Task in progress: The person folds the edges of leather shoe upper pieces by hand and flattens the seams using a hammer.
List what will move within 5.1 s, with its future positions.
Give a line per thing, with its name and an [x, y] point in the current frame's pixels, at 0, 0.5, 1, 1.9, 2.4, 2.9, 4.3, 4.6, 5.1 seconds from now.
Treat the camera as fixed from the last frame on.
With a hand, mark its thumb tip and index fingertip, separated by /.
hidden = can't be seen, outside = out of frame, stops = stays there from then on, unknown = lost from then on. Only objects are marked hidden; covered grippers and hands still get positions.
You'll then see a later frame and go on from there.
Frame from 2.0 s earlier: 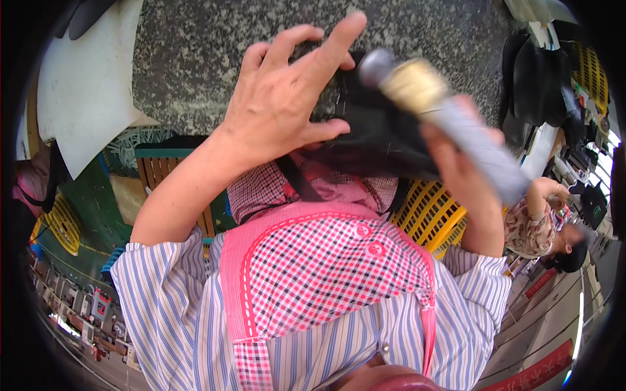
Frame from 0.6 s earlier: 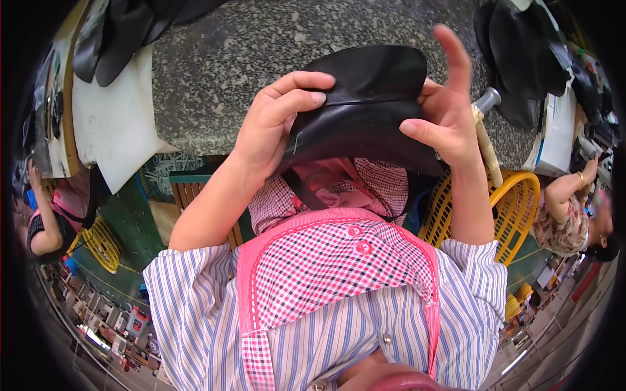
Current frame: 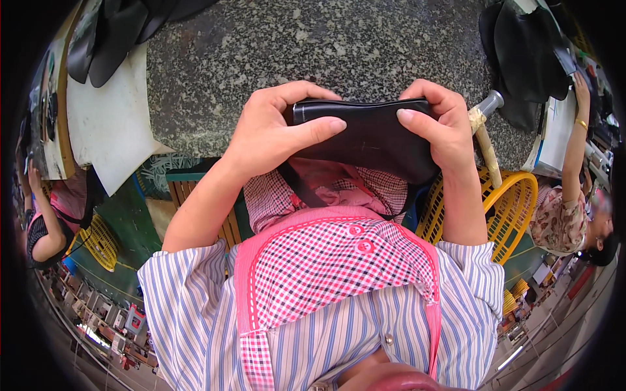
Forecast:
black leather shoe upper: [364, 134] [361, 138] [359, 142] [378, 114] [362, 118] [369, 118] [531, 76] stops
stack of black leather pieces: hidden hidden hidden hidden hidden hidden outside outside [231, 0]
left hand: [341, 125]/[334, 104] [342, 125]/[333, 127] [323, 112]/[336, 110] [332, 127]/[347, 89] [319, 106]/[330, 65] [354, 119]/[365, 48] unknown
right hand: [399, 118]/[398, 107] [397, 115]/[398, 113] [411, 112]/[401, 100] [415, 110]/[418, 90] [409, 108]/[408, 84] [385, 108]/[388, 73] [570, 105]/[587, 105] [480, 37]/[499, 11] outside

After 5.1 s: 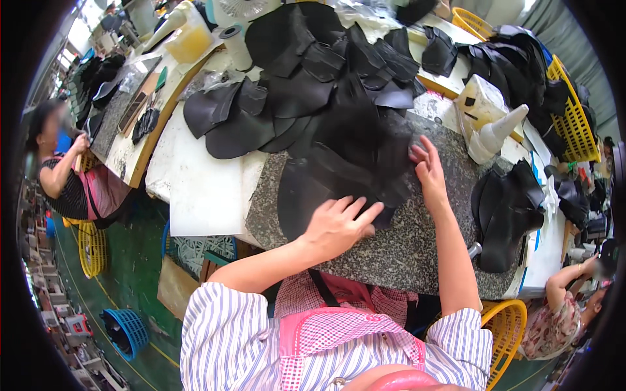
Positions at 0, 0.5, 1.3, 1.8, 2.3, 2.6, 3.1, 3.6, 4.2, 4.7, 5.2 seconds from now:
hammer with taped head: [469, 254] [469, 254] [469, 254] [469, 254] [469, 254] [469, 254] [469, 254] [472, 271] [421, 296] [425, 283] [440, 247]
black leather shoe upper: hidden hidden [363, 160] [398, 141] [435, 156] [394, 259] [389, 283] [396, 279] [390, 276] [394, 270] [394, 272]
stack of black leather pieces: [342, 171] [330, 180] [301, 199] stops
left hand: [373, 230]/[378, 204] [338, 108]/[333, 55] [335, 186]/[340, 169] [352, 145]/[349, 104] [354, 166]/[354, 142] [411, 235]/[413, 219] [390, 281]/[405, 257] [378, 271]/[399, 257] [378, 271]/[393, 265] [387, 260]/[394, 252] [387, 261]/[392, 254]
right hand: [413, 164]/[419, 139] [374, 186]/[382, 153] [393, 148]/[397, 127] [413, 163]/[404, 144] [450, 174]/[456, 167] [386, 295]/[390, 259] [418, 295]/[421, 278] [459, 288]/[466, 279] [420, 318]/[421, 293] [425, 308]/[426, 287] [433, 273]/[436, 260]

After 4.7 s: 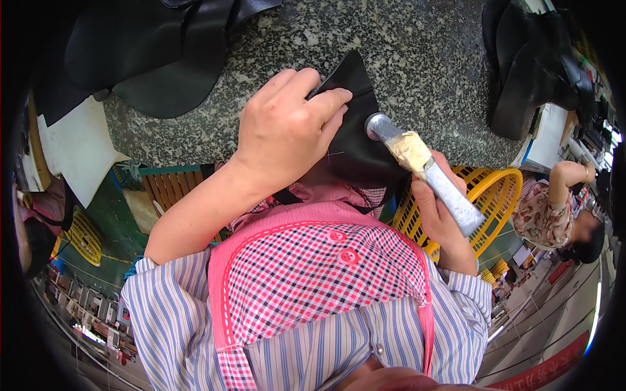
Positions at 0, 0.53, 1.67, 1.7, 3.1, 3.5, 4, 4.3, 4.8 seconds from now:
hammer with taped head: [411, 152] [440, 93] [459, 112] [441, 120] [375, 164] [375, 165] [399, 87] [371, 125] [367, 158]
black leather shoe upper: [352, 127] [353, 129] [342, 125] [341, 124] [330, 129] [324, 129] [326, 121] [324, 122] [316, 134]
left hand: [338, 109]/[347, 94] [338, 110]/[344, 99] [310, 122]/[323, 109] [310, 123]/[323, 109] [284, 140]/[306, 126] [280, 135]/[301, 118] [297, 120]/[302, 108] [296, 122]/[301, 111] [265, 145]/[286, 127]
right hand: [412, 184]/[412, 152] [423, 131]/[427, 111] [417, 135]/[429, 119] [421, 134]/[436, 120] [385, 177]/[395, 169] [380, 178]/[392, 170] [399, 115]/[406, 108] [381, 141]/[396, 132] [379, 174]/[392, 163]

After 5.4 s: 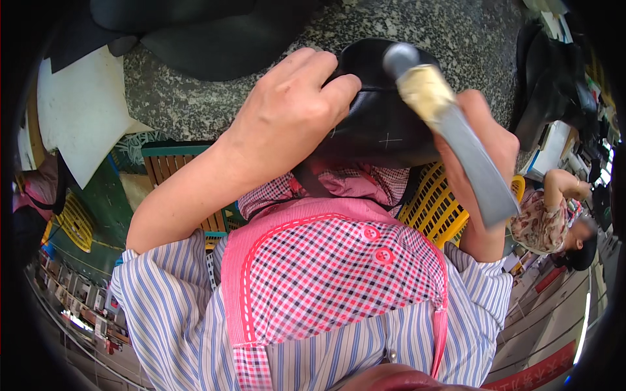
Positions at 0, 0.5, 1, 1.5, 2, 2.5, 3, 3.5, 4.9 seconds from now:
hammer with taped head: [426, 95] [412, 138] [440, 68] [391, 149] [390, 150] [388, 147] [381, 148] [382, 150] [406, 96]
black leather shoe upper: [372, 109] [371, 105] [373, 102] [370, 102] [371, 102] [369, 102] [360, 119] [369, 109] [369, 98]
left hand: [340, 96]/[357, 84] [339, 87]/[334, 83] [339, 69]/[331, 62] [337, 71]/[330, 57] [326, 86]/[336, 50] [326, 81]/[338, 27] [314, 111]/[322, 103] [319, 92]/[320, 80] [326, 97]/[349, 49]
right hand: [437, 117]/[446, 108] [412, 155]/[428, 151] [440, 99]/[448, 93] [399, 167]/[412, 154] [400, 167]/[413, 155] [397, 163]/[411, 153] [392, 163]/[406, 152] [391, 164]/[406, 153] [422, 124]/[430, 116]

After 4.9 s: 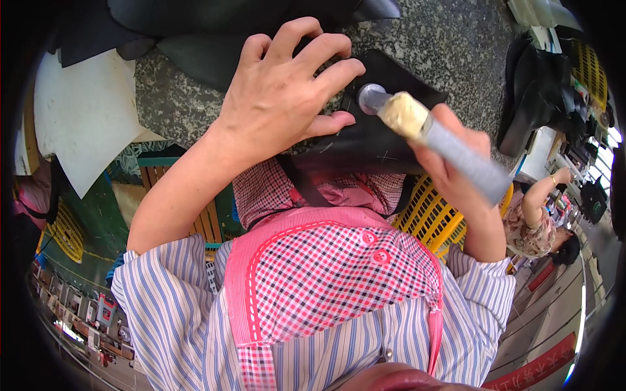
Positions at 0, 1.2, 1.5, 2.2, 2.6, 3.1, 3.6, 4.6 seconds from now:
hammer with taped head: [405, 115] [469, 143] [474, 140] [487, 149] stops
black leather shoe upper: [372, 117] [382, 119] [381, 128] [385, 136] [380, 149] [374, 151] [392, 141] [533, 77]
left hand: [330, 115]/[356, 71] [329, 128]/[360, 62] [337, 126]/[391, 107] [372, 129]/[378, 102] [368, 150]/[360, 121] [369, 136]/[359, 142] [378, 142]/[375, 88] unknown
right hand: [419, 142]/[428, 134] [446, 160]/[458, 155] [473, 158]/[487, 151] [421, 148]/[427, 124] [426, 148]/[425, 152] [427, 142]/[423, 149] [440, 142]/[442, 130] [542, 88]/[551, 96]

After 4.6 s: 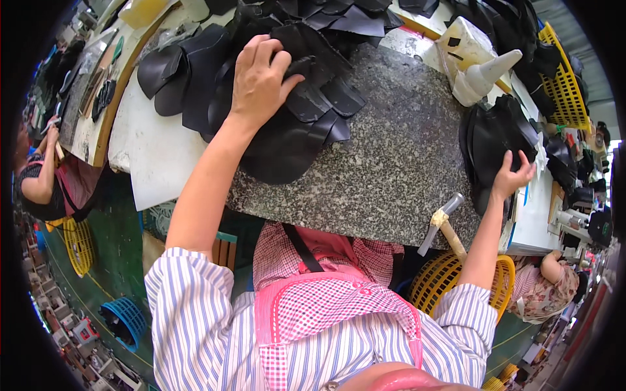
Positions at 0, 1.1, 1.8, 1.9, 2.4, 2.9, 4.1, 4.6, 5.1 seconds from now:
hammer with taped head: [440, 219] [446, 210] [400, 237] [400, 240] [401, 235] [417, 186] [391, 231] [399, 229] [427, 187]
black leather shoe upper: [502, 147] [493, 157] stops
black leather shoe upper: [293, 64] [362, 230] [357, 226] [356, 227] [358, 219] [358, 220] [344, 209] [356, 218] [363, 214]
left hand: [297, 78]/[288, 61] [359, 198]/[361, 188] [342, 225]/[352, 215] [343, 225]/[353, 215] [357, 202]/[363, 193] [357, 202]/[360, 195] [335, 190]/[348, 184] [347, 210]/[355, 201] [351, 207]/[354, 199]
right hand: [510, 151]/[521, 153] [447, 230]/[453, 221] [394, 259]/[404, 246] [394, 260]/[403, 247] [397, 257]/[405, 244] [412, 217]/[416, 210] [396, 243]/[405, 238] [399, 249]/[404, 241] [413, 210]/[420, 202]

